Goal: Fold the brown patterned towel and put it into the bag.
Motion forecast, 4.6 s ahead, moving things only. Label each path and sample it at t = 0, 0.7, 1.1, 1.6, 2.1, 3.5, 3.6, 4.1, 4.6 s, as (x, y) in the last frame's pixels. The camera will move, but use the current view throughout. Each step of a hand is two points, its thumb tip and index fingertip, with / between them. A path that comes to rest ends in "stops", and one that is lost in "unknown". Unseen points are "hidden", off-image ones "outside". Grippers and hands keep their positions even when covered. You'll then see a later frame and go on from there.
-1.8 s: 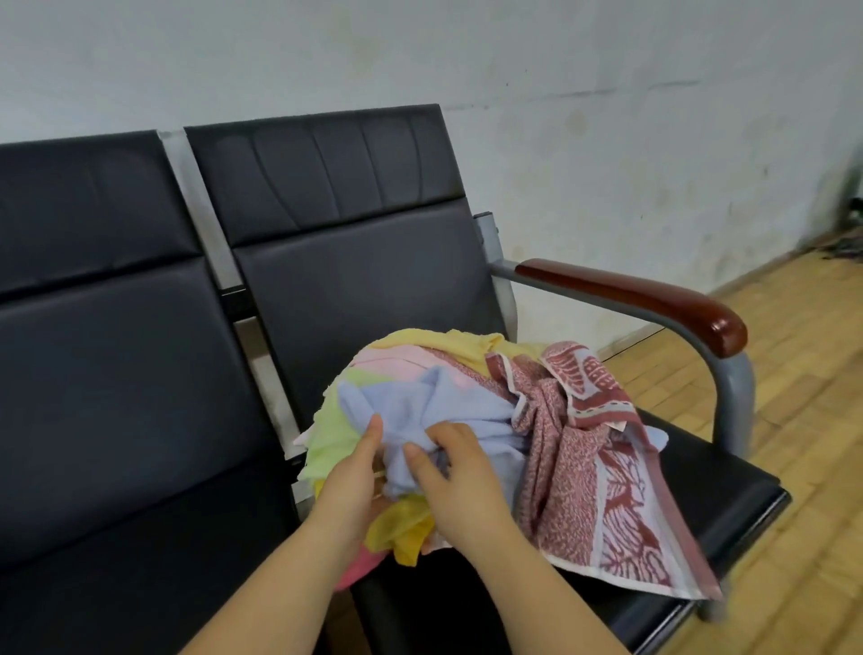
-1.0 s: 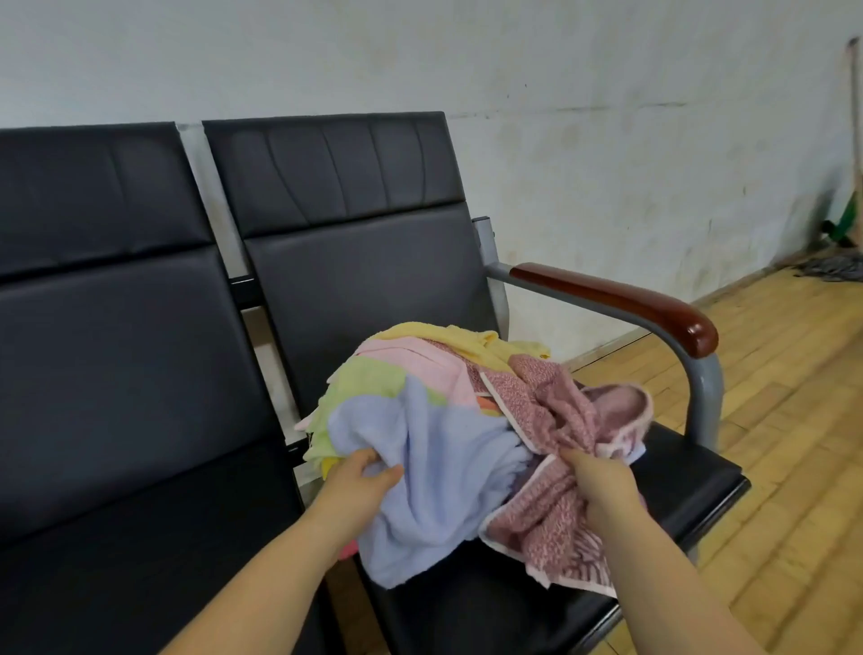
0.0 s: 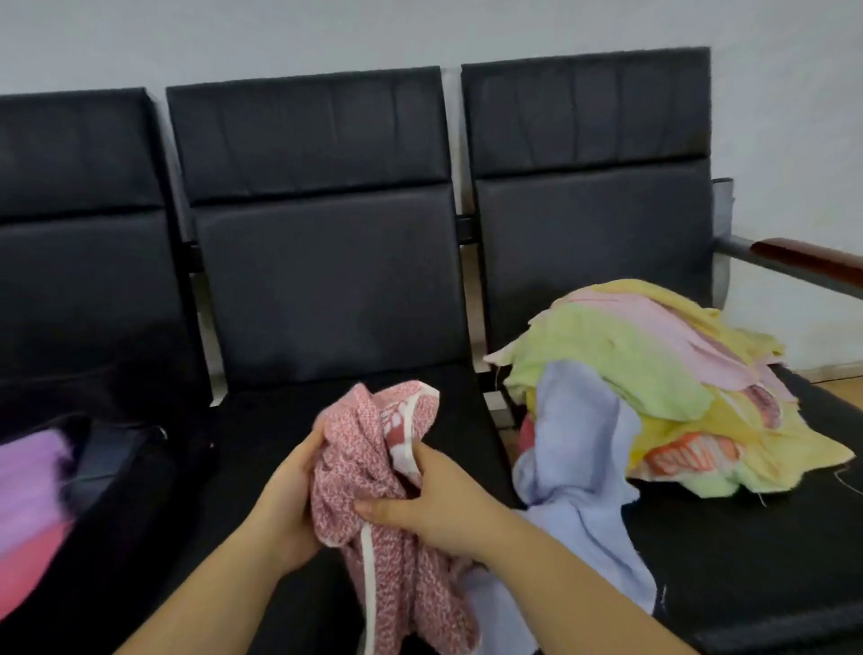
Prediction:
brown patterned towel: (384, 506) (333, 593) (352, 579) (407, 636) outside outside outside outside outside
light blue towel: (573, 506) (566, 519) (555, 494) (644, 504) (691, 488) stops
left hand: (332, 418)/(374, 436) (315, 487)/(297, 449) (379, 560)/(361, 517) (418, 593)/(410, 542) (405, 629)/(381, 541) outside (279, 639)/outside (197, 603)/(174, 653) (346, 574)/(357, 624)
right hand: (351, 500)/(360, 451) (462, 589)/(479, 524) (538, 440)/(543, 435) (716, 510)/(748, 493) (448, 566)/(459, 540) outside/(346, 653) outside (438, 549)/(434, 553) outside/(358, 649)

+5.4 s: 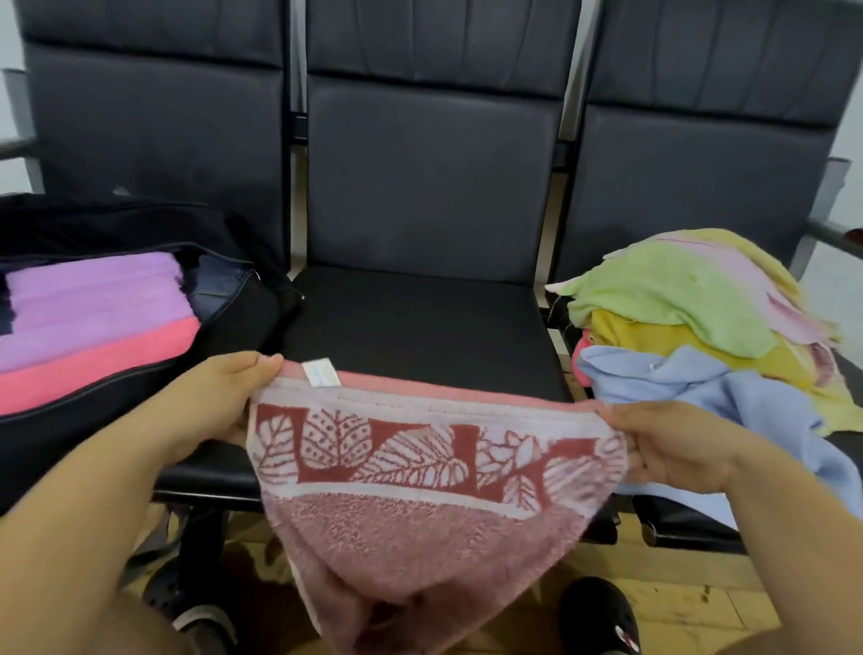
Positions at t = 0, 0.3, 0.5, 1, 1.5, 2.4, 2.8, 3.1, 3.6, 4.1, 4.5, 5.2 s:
brown patterned towel: (431, 500) (455, 504) (451, 486) (439, 444) (434, 386) (439, 384) (440, 410) (445, 424) (444, 453) (448, 422) (431, 438) (452, 422)
left hand: (284, 353)/(293, 389) (315, 368)/(316, 384) (296, 348)/(286, 390) (403, 384)/(364, 339) (409, 326)/(382, 299) (391, 328)/(381, 308) (325, 383)/(295, 377) (331, 376)/(320, 367) (311, 407)/(318, 384) (226, 280)/(258, 302) (268, 296)/(277, 309) (393, 433)/(364, 372)
right hand: (575, 411)/(563, 431) (619, 366)/(615, 401) (600, 350)/(615, 390) (474, 386)/(511, 344) (463, 329)/(487, 305) (477, 328)/(488, 308) (546, 384)/(561, 395) (558, 410)/(571, 410) (580, 441)/(564, 425) (665, 303)/(650, 318) (596, 314)/(597, 343) (499, 434)/(510, 381)

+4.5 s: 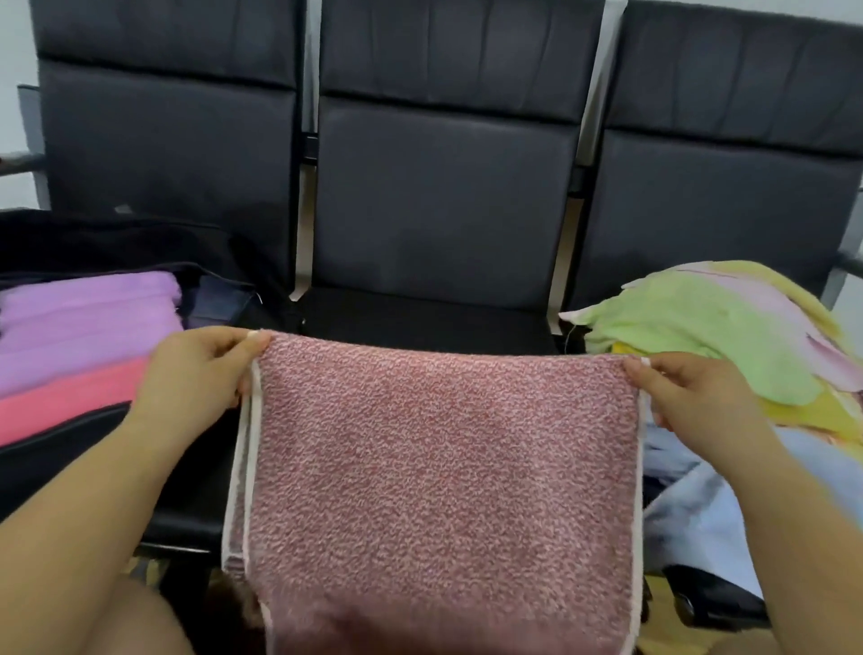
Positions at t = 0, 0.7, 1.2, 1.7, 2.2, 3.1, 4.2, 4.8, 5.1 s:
brown patterned towel: (438, 493) (460, 465) (459, 421) (464, 422) (458, 409) (453, 412) (455, 458) (449, 423) (451, 432)
left hand: (264, 327)/(273, 342) (396, 478)/(367, 406) (357, 443)/(311, 439) (336, 494)/(306, 499) (309, 352)/(332, 352) (294, 434)/(295, 451) (265, 282)/(280, 278) (306, 303)/(320, 290) (302, 316)/(321, 307)
right hand: (624, 356)/(624, 389) (512, 482)/(523, 420) (562, 452)/(569, 433) (595, 507)/(626, 515) (633, 402)/(625, 406) (570, 478)/(572, 495) (668, 295)/(664, 298) (605, 317)/(596, 303) (615, 341)/(601, 330)

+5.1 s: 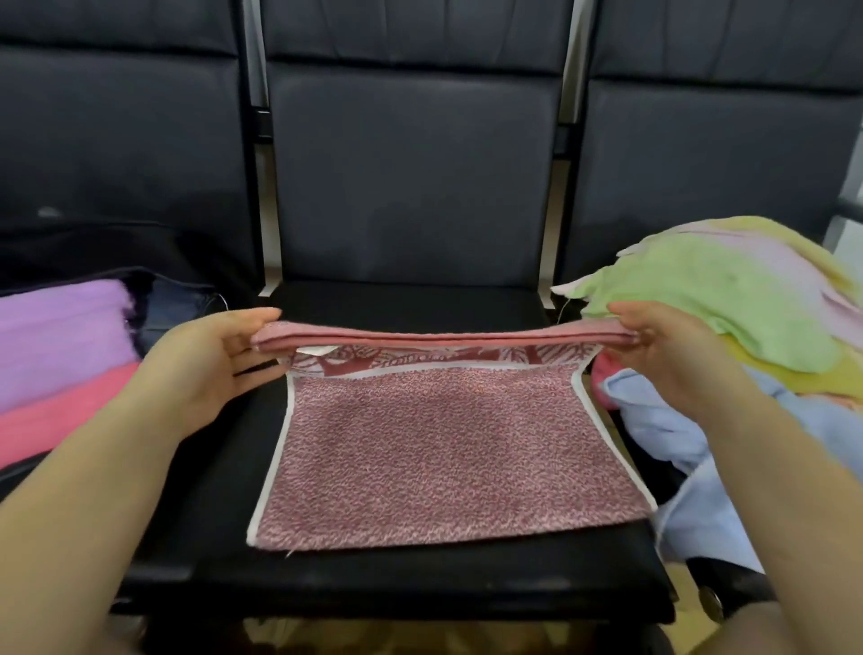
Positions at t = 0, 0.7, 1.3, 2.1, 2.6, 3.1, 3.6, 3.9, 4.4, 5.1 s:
brown patterned towel: (445, 439) (451, 476) (441, 463) (446, 474) (445, 474) (394, 512) (460, 496) (502, 479) (522, 498) (519, 485)
left hand: (262, 323)/(284, 311) (279, 481)/(270, 486) (382, 454)/(354, 390) (278, 562)/(263, 530) (284, 515)/(278, 496) (229, 529)/(244, 477) (340, 415)/(346, 402) (462, 365)/(459, 377) (471, 439)/(446, 453) (493, 576)/(483, 460)
right hand: (619, 320)/(603, 309) (596, 455)/(605, 456) (497, 439)/(531, 393) (355, 539)/(342, 511) (269, 552)/(279, 491) (282, 511)/(316, 484) (529, 490)/(507, 437) (562, 459)/(585, 456) (589, 446)/(612, 450) (502, 594)/(484, 470)

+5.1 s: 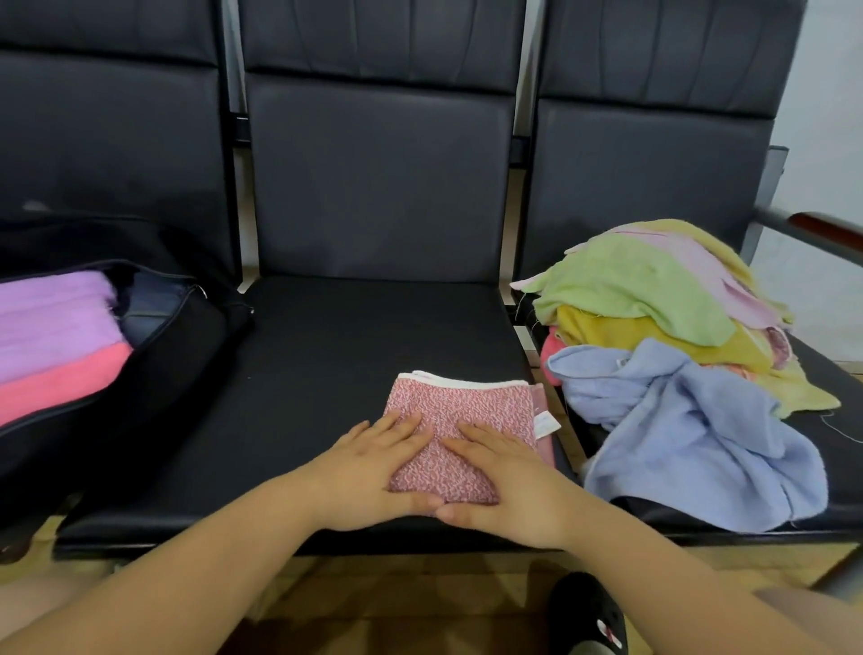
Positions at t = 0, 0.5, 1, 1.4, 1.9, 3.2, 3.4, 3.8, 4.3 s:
brown patterned towel: (465, 435) (453, 442) (465, 414) (465, 414) (378, 393) outside outside outside outside
left hand: (440, 504)/(438, 421) (397, 436)/(384, 429) (419, 377)/(399, 347) (425, 367)/(386, 391) (402, 366)/(387, 327) outside outside outside outside
right hand: (445, 511)/(439, 429) (490, 484)/(497, 424) (520, 407)/(520, 407) (524, 406)/(511, 402) (395, 415)/(426, 335) outside outside outside outside

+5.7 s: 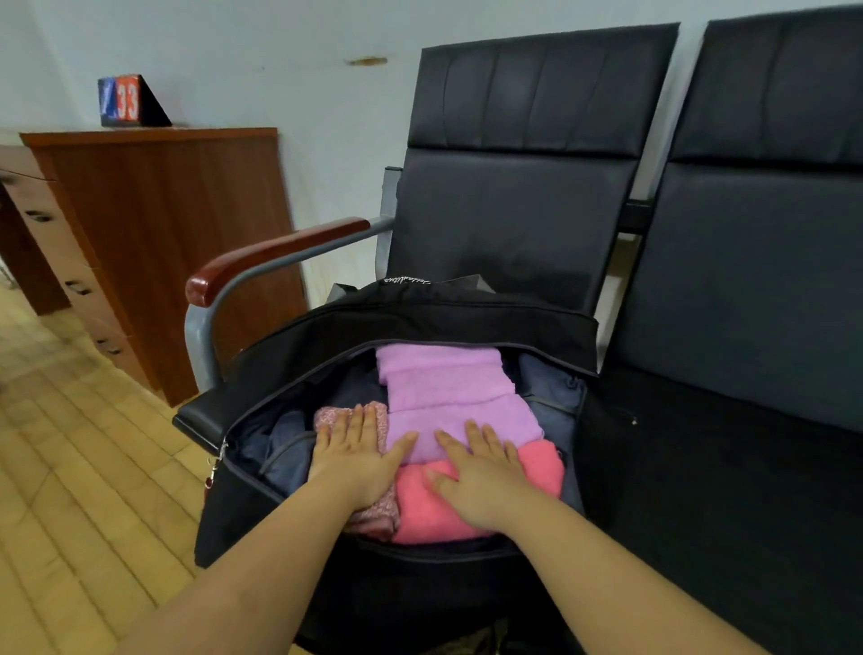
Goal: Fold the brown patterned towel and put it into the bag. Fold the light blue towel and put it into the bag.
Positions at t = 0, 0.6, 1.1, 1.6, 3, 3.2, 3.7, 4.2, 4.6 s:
brown patterned towel: (357, 466) (328, 404) stops
left hand: (407, 435)/(367, 403) outside outside outside (825, 635)/outside (767, 613)/(765, 632) outside outside outside
right hand: (429, 465)/(438, 420) outside outside outside outside outside outside outside outside

